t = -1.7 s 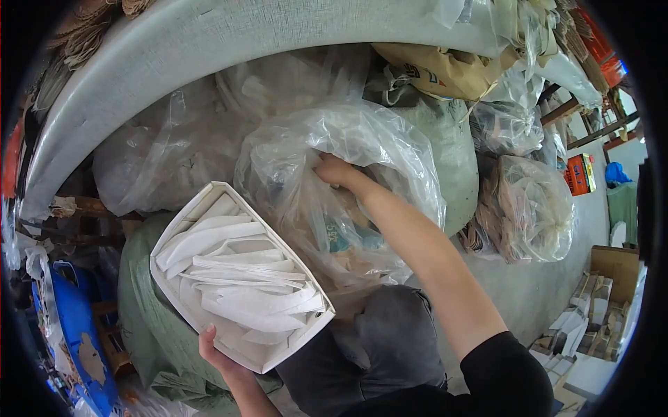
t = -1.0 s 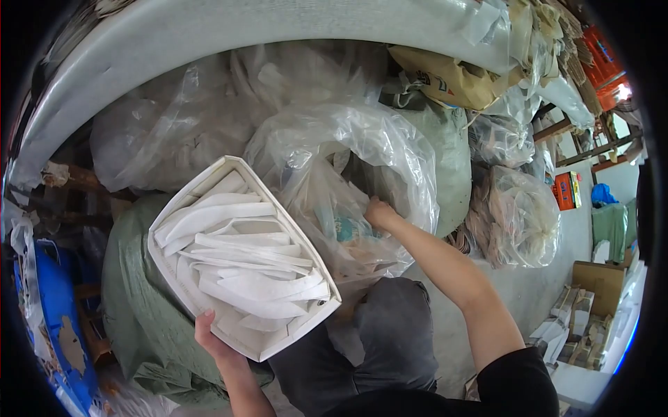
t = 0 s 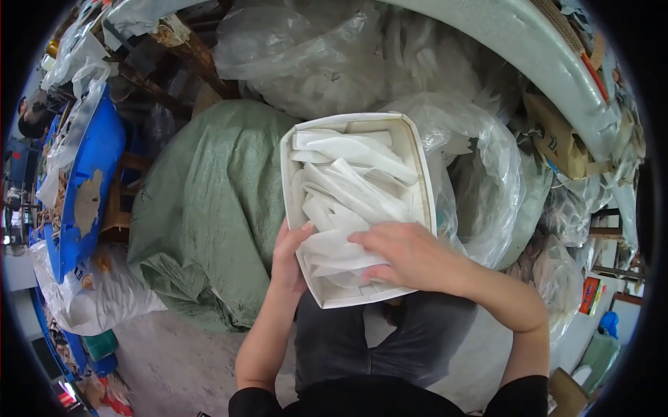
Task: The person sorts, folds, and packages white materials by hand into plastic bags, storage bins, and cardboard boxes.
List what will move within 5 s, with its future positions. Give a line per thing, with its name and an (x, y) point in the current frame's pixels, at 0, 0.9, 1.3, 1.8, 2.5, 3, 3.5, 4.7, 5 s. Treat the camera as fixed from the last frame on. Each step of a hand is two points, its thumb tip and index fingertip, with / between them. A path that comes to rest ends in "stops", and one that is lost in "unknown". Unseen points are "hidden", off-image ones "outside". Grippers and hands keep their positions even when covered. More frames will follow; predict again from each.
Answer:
white cardboard box: (357, 208) (338, 215) (337, 217) (335, 212) (327, 223) (353, 217) (377, 207) (363, 213) (360, 214)
small bunch of white fabric pieces: (350, 251) (373, 253) (373, 253) (373, 253) (373, 253) (373, 253) (373, 253) hidden hidden
thick bunch of white fabric pieces: hidden hidden hidden hidden hidden (466, 151) (478, 226) (365, 242) (365, 233)
left hand: (309, 230)/(315, 206) (292, 242)/(302, 229) (290, 252)/(298, 237) (288, 245)/(296, 227) (280, 264)/(283, 238) (308, 243)/(312, 222) (331, 230)/(332, 195) (303, 223)/(320, 210) (301, 228)/(318, 212)
right hand: (378, 274)/(364, 253) (437, 143)/(448, 148) (440, 132)/(455, 130) (443, 151)/(451, 144) (456, 92)/(462, 85) (465, 122)/(467, 113) (482, 263)/(479, 220) (393, 261)/(376, 225) (385, 212)/(378, 176)

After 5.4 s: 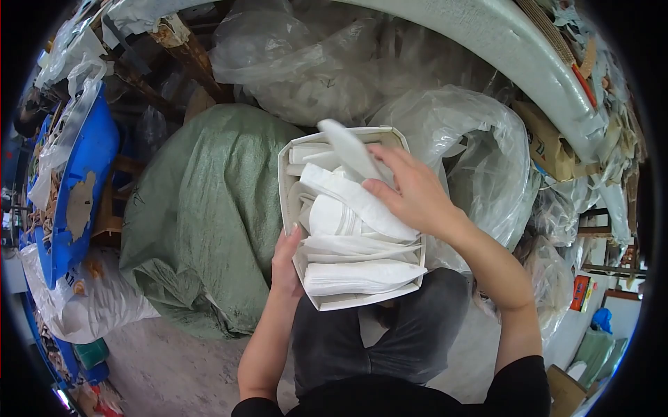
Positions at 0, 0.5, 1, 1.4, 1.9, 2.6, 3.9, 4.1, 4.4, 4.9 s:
white cardboard box: (352, 217) (334, 221) (219, 206) (221, 200) stops
large clear plastic bag: (461, 171) (461, 171) (461, 171) (461, 171) (413, 175) stops
thick bunch of white fabric pieces: (357, 231) (216, 219) stops
stack of white fabric strips: hidden hidden hidden hidden hidden hidden hidden (422, 178) (446, 174) (457, 193)
small bunch of white fabric strips: hidden hidden hidden hidden hidden hidden hidden hidden (400, 152) (404, 167)
left hand: (293, 230)/(312, 217) (274, 237)/(286, 222) (170, 214)/(187, 205) (249, 266)/(235, 238) (372, 169)/(375, 142) (383, 174)/(364, 171) (386, 137)/(388, 134) (389, 134)/(389, 132) (390, 128)/(390, 125) (407, 160)/(408, 156)
right hand: (367, 191)/(369, 152) (339, 253)/(331, 204) (200, 219)/(203, 179) (445, 197)/(438, 181) (432, 162)/(425, 150) (422, 150)/(427, 133) (395, 157)/(399, 142) (413, 158)/(420, 145) (455, 153)/(454, 137) (462, 175)/(458, 174)

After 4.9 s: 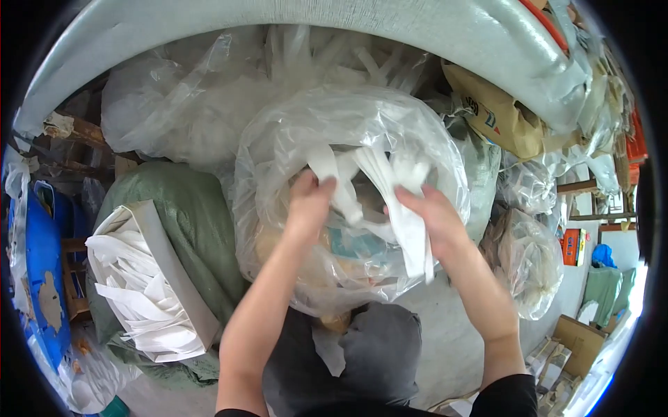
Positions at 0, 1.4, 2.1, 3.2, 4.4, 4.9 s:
large clear plastic bag: (351, 200) (351, 200) (351, 200) (348, 190) (334, 199) (334, 199)
stack of white fabric strips: (402, 206) (149, 267) (89, 289) (120, 262) stops
small bunch of white fabric strips: (334, 182) (126, 273) (142, 303) stops
handful of white fabric pieces: hidden hidden hidden hidden (335, 185) (318, 194)
left hand: (328, 182)/(330, 174) (123, 309)/(120, 290) (114, 332)/(106, 314) (322, 126)/(319, 124) (316, 192)/(325, 181) (179, 298)/(181, 274)
right hand: (400, 189)/(397, 184) (131, 284)/(142, 254) (85, 298)/(78, 273) (355, 123)/(361, 106) (347, 200)/(342, 177) (289, 253)/(289, 213)

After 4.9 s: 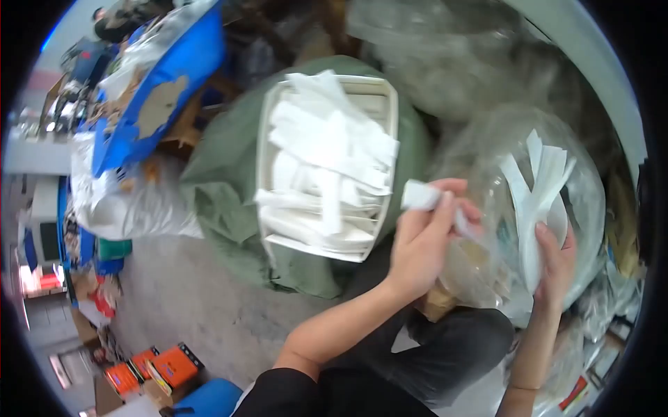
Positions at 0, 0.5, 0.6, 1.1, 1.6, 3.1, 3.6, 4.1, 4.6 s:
handful of white fabric pieces: (538, 203) (307, 117) (314, 129) stops
leaf-shaped white fabric pieces: hidden hidden hidden hidden hidden (462, 197) (471, 208) (513, 190) (486, 211)
thick stack of white fabric pieces: hidden hidden hidden hidden hidden (519, 133) (551, 202) (571, 226) (586, 226)
left hand: (450, 200)/(456, 184) (290, 203)/(249, 177) (318, 204)/(278, 171) (323, 257)/(310, 229) (502, 232)/(516, 215) (463, 187)/(482, 192) (485, 208)/(492, 204) (536, 198)/(537, 189) (502, 205)/(506, 196)
right hand: (535, 226)/(538, 203) (311, 140)/(300, 110) (309, 154)/(294, 125) (485, 239)/(479, 224) (507, 180)/(509, 169) (512, 141)/(530, 127) (559, 214)/(568, 197) (565, 249)/(571, 219) (589, 242)/(591, 211)

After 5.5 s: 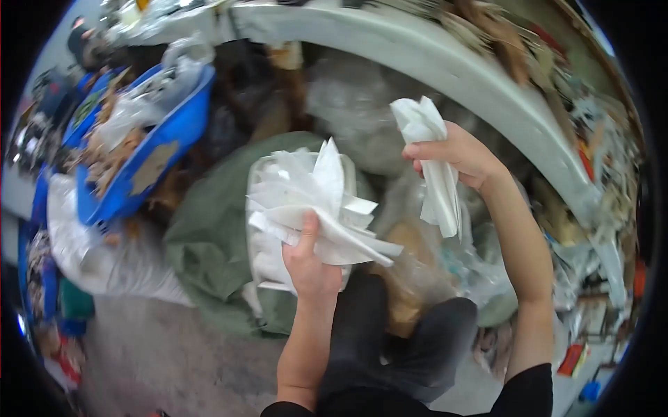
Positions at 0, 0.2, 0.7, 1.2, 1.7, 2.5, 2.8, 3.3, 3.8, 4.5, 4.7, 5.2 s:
large clear plastic bag: (438, 235) (438, 235) (438, 235) (438, 235) (438, 235) (438, 235) (438, 235) (438, 235) (454, 237) (446, 224) stops
leaf-shaped white fabric pieces: (318, 214) (237, 236) (246, 247) (275, 238) (272, 250) (283, 250) (283, 250) hidden hidden hidden hidden hidden
thick stack of white fabric pieces: (432, 162) (308, 169) (291, 181) stops
leaf-shaped white fabric piece: hidden hidden hidden hidden (253, 299) (215, 248) (277, 236) (296, 257) stops
leaf-shaped white fabric piece: hidden hidden hidden hidden hidden hidden hidden hidden (449, 210) (444, 216) (412, 228) (392, 248)
left hand: (300, 219)/(296, 204) (233, 240)/(238, 224) (230, 250)/(237, 230) (277, 250)/(272, 239) (241, 279)/(243, 264) (194, 267)/(195, 267) (227, 252)/(228, 251) (316, 257)/(315, 243) (441, 232)/(440, 225) (439, 227)/(439, 208) (420, 232)/(420, 221) (377, 245)/(398, 234)
right hand: (412, 154)/(405, 144) (284, 172)/(290, 150) (299, 255)/(289, 237) (284, 208)/(282, 187) (285, 242)/(271, 228) (280, 249)/(266, 232) (308, 257)/(294, 240) (477, 234)/(474, 226) (452, 225)/(451, 221) (459, 191)/(456, 191) (452, 191)/(456, 189) (406, 266)/(402, 258)

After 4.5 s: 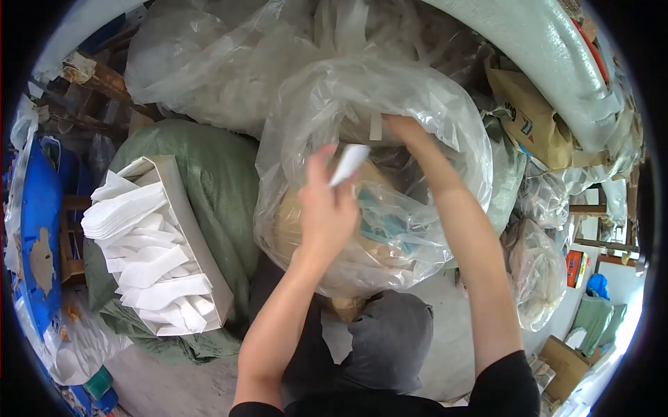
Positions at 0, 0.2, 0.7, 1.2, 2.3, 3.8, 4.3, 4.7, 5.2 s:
large clear plastic bag: (374, 175) (374, 175) (374, 175) (374, 175) (341, 136) (357, 160) (372, 175) stops
leaf-shaped white fabric piece: (349, 165) (278, 219) (228, 291) hidden hidden hidden hidden hidden hidden
large bunch of white fabric pieces: hidden hidden hidden hidden (350, 57) (379, 115) (413, 186) (400, 183) (373, 176)
left hand: (344, 187)/(337, 154) (292, 225)/(293, 198) (201, 296)/(231, 263) (131, 282)/(89, 261) (294, 52)/(284, 31) (317, 134)/(299, 98) (414, 204)/(401, 184) (393, 189)/(375, 166) (328, 172)/(346, 154)
right hand: (379, 108)/(377, 109) (371, 111)/(377, 105) (258, 319)/(253, 300) (110, 257)/(116, 242) (348, 64)/(354, 56) (403, 97)/(397, 99) (420, 241)/(429, 202) (425, 232)/(433, 198) (419, 215)/(413, 187)

